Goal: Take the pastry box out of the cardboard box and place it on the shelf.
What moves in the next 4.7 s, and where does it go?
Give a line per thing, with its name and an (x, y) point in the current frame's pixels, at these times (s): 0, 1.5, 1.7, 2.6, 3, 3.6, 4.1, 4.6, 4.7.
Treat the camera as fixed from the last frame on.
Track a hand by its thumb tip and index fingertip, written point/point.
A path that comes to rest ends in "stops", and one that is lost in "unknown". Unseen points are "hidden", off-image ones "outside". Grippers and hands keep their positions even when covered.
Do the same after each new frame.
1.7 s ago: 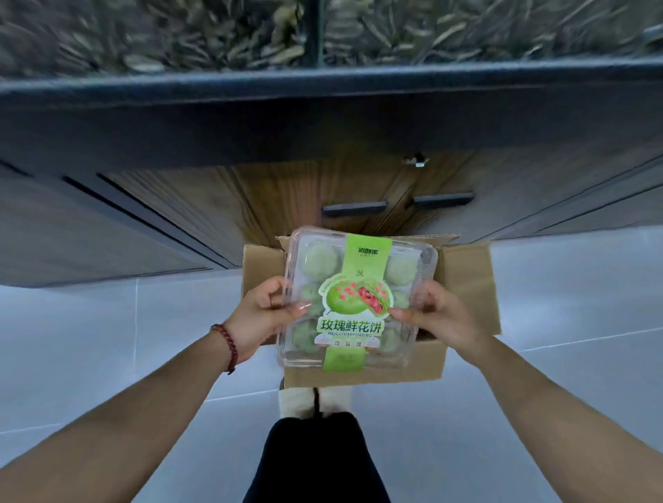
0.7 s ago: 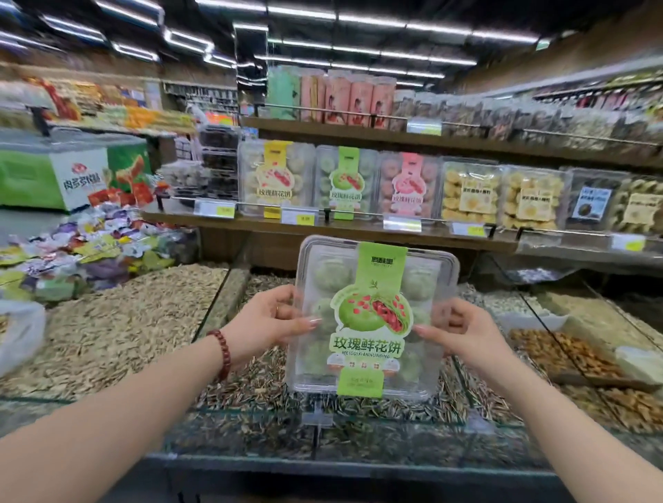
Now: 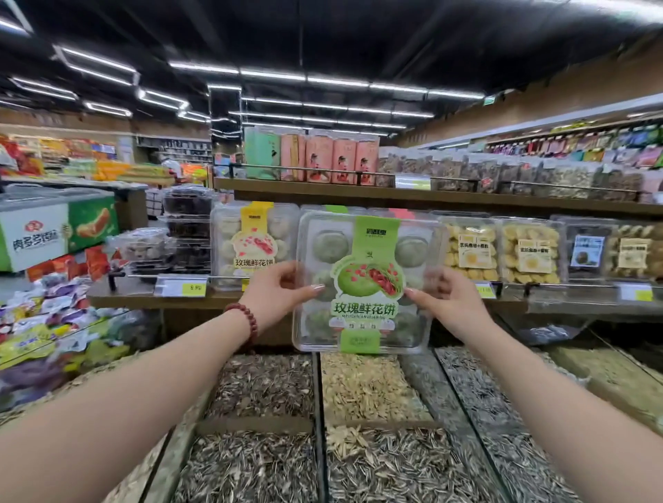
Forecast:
green-label rose pastry box: (368, 283) (332, 247) (331, 247) (336, 243) stops
left hand: (322, 289)/(311, 283) (312, 266)/(319, 235) (313, 267)/(319, 240) (321, 434)/(320, 442) outside outside outside outside outside
right hand: (403, 292)/(418, 276) (334, 270)/(352, 237) (339, 268)/(351, 243) (382, 419)/(379, 421) outside outside outside outside outside

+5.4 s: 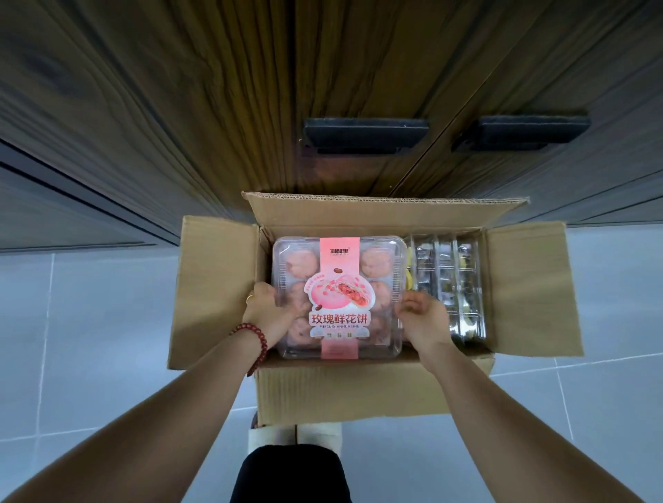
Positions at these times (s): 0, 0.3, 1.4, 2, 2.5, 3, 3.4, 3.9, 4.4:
left hand: (305, 302)/(280, 295) (249, 294)/(245, 291) unknown
right hand: (404, 312)/(391, 308) (421, 310)/(408, 307) unknown

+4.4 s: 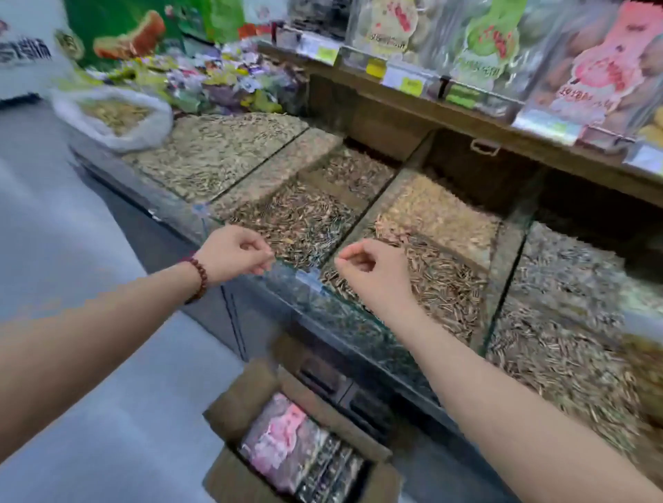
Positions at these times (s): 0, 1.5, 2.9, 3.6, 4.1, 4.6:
pink-label rose pastry box: (282, 441) (279, 442) (277, 238) outside outside (650, 65)
left hand: (268, 254)/(266, 263) (267, 435)/(252, 428) (215, 240)/(213, 233) (518, 56)/(521, 47) (544, 62)/(552, 53) (532, 79)/(531, 81)
right hand: (337, 263)/(337, 262) (284, 460)/(289, 460) (369, 246)/(368, 252) outside outside (654, 107)/outside

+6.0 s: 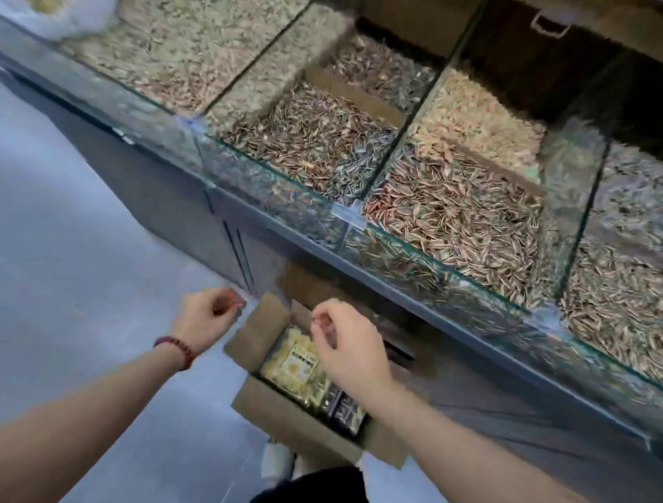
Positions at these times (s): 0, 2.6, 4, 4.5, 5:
yellow coconut cookie box: (295, 365) (327, 361) outside outside outside
left hand: (237, 307)/(239, 310) (250, 369)/(259, 368) outside outside outside
right hand: (313, 325)/(311, 318) (352, 355)/(365, 335) outside outside outside

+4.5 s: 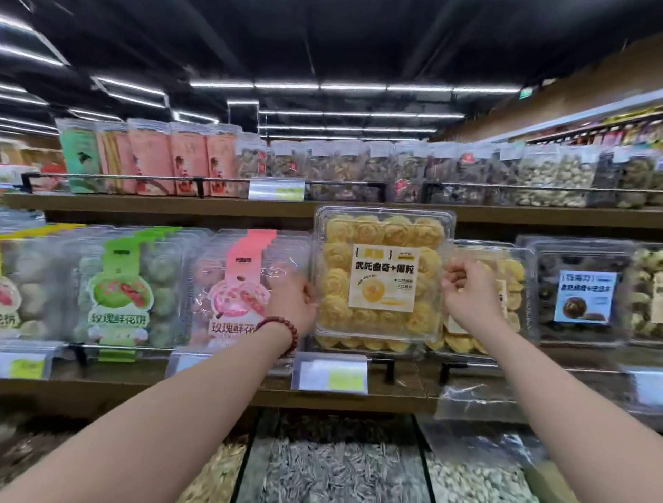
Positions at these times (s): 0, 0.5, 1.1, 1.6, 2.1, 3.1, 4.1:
yellow coconut cookie box: (382, 278) (371, 308) (367, 303) stops
left hand: (310, 302)/(311, 300) (314, 316)/(313, 310) (280, 339)/(288, 333) outside unknown
right hand: (447, 281)/(441, 272) (430, 315)/(422, 307) (364, 343)/(368, 313) outside unknown

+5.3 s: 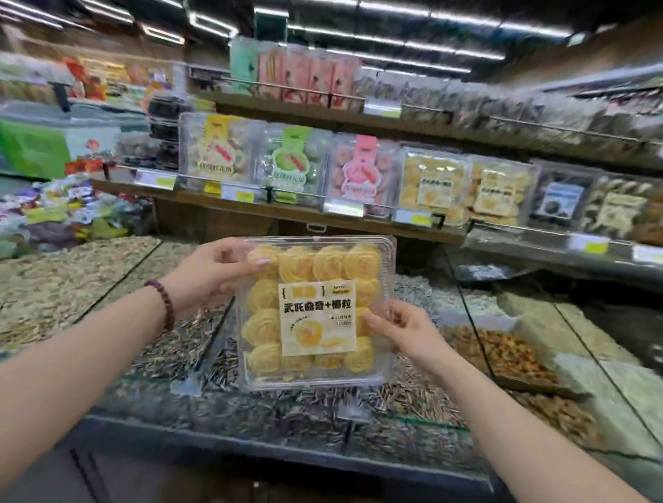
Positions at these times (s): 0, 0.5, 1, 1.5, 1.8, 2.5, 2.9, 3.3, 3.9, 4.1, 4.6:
yellow coconut cookie box: (316, 312) (490, 224) (548, 161) (534, 175) (519, 189) (506, 194) (506, 194) (506, 194) hidden hidden hidden
left hand: (274, 267)/(268, 260) (442, 236)/(425, 223) (511, 165)/(501, 148) (505, 183)/(495, 157) (496, 200)/(478, 171) (478, 208)/(481, 185) (458, 194)/(456, 201) (386, 233)/(382, 239) (227, 463)/(226, 469) outside outside
right hand: (363, 318)/(363, 316) (515, 236)/(507, 243) (563, 172)/(574, 167) (548, 184)/(555, 176) (537, 194)/(544, 193) (506, 208)/(546, 197) (507, 206)/(513, 210) (426, 237)/(427, 245) (260, 454)/(259, 461) outside outside

